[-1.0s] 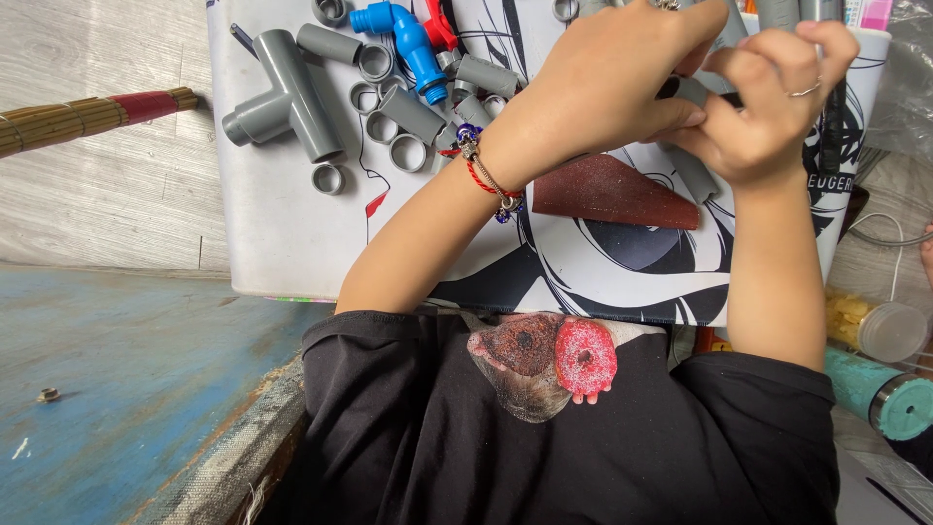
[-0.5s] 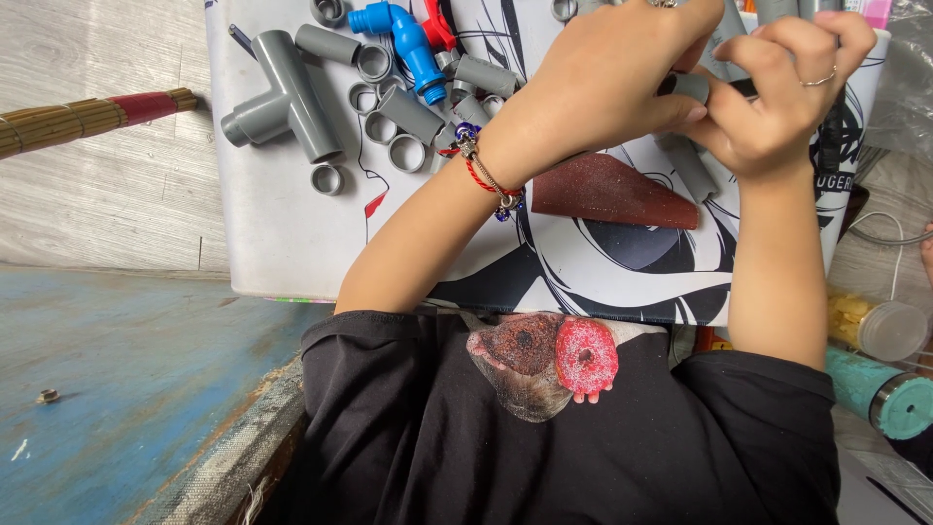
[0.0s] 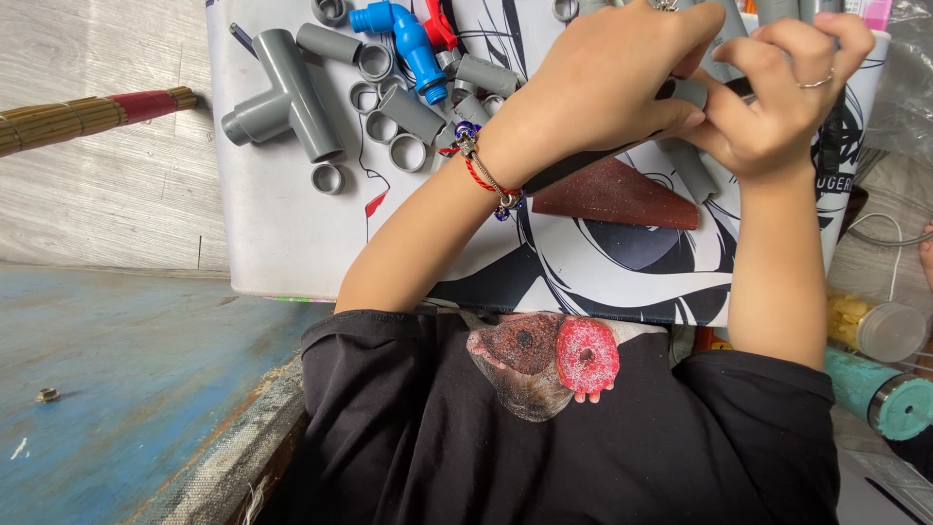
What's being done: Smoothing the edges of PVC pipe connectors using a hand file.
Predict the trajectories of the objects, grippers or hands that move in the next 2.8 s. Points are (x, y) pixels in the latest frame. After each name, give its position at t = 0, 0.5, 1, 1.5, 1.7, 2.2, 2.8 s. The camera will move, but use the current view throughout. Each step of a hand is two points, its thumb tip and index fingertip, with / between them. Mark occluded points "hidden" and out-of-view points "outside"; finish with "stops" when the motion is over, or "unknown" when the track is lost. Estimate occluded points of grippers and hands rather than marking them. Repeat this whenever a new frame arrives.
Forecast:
long flat black hand file: (639, 140) (664, 132) (658, 136) (678, 126) (713, 97) stops
right hand: (678, 115)/(711, 77) (681, 116)/(713, 63) (687, 129)/(721, 74) (701, 122)/(734, 60) (724, 99)/(755, 36) (732, 92)/(761, 36) (723, 100)/(756, 33)

